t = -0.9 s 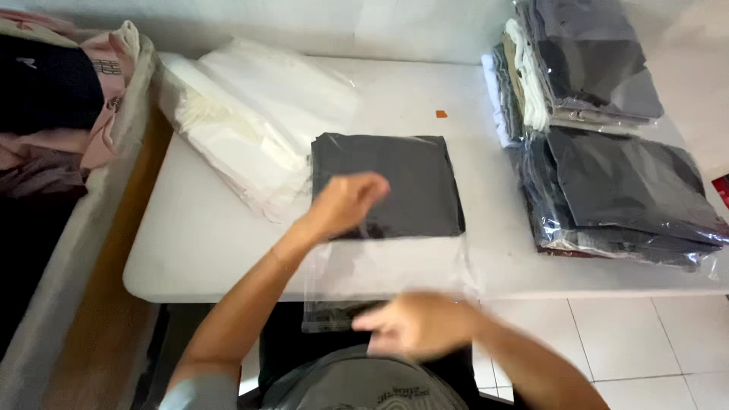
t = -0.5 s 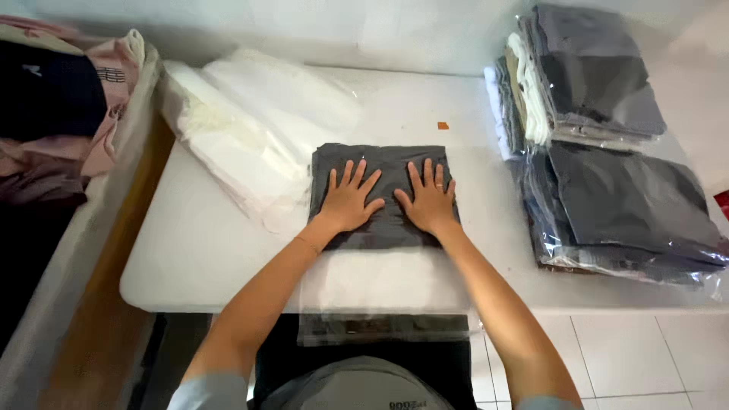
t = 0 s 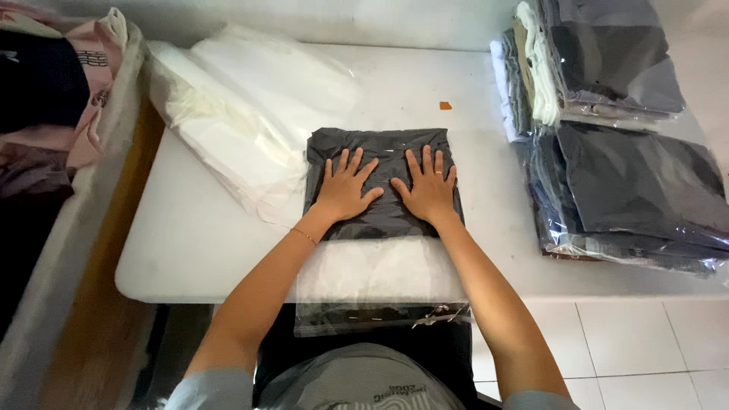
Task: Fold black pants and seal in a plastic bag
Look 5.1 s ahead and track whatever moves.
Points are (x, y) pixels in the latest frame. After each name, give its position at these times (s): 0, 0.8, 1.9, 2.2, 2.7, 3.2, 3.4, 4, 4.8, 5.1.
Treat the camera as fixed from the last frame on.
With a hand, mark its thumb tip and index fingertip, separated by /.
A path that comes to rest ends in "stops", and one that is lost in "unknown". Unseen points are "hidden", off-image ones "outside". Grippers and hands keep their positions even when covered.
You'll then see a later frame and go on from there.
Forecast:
black pants in clear plastic bag: (383, 188) (381, 188) (380, 193) (380, 191) (379, 186) (372, 183) (371, 184) (369, 185) (393, 194) (388, 211)
left hand: (383, 188)/(376, 161) (308, 247)/(317, 241) (298, 244)/(306, 244) (306, 198)/(312, 218) (307, 188)/(304, 208) (302, 191)/(291, 207) (300, 190)/(292, 203) (325, 241)/(329, 222) (288, 126)/(291, 138) (318, 161)/(306, 164)
right hand: (393, 178)/(409, 152) (466, 229)/(455, 233) (454, 302)/(442, 257) (460, 242)/(455, 245) (459, 210)/(456, 221) (467, 205)/(472, 202) (392, 242)/(395, 210) (419, 240)/(410, 213) (487, 132)/(495, 133) (450, 162)/(462, 158)

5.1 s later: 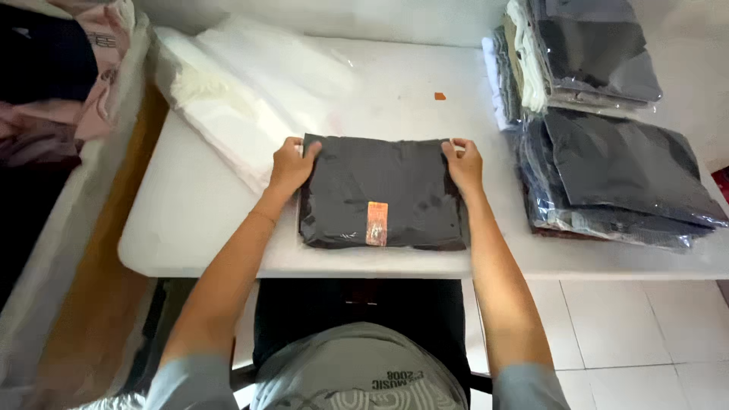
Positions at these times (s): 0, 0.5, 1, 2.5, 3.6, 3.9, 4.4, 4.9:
black pants in clear plastic bag: (383, 192) (377, 193) (376, 190) (376, 190) (376, 190) (371, 191) (369, 196) (367, 206)
left hand: (316, 140)/(304, 144) (363, 155)/(348, 130) (371, 163)/(354, 141) (371, 173)/(353, 144) (362, 157)/(345, 140) (323, 150)/(299, 138) (308, 184)/(295, 174) (300, 191)/(286, 192)
right hand: (443, 145)/(454, 142) (399, 159)/(410, 140) (385, 166)/(400, 145) (373, 176)/(382, 159) (399, 165)/(414, 150) (426, 164)/(446, 151) (433, 186)/(443, 164) (434, 182)/(442, 177)

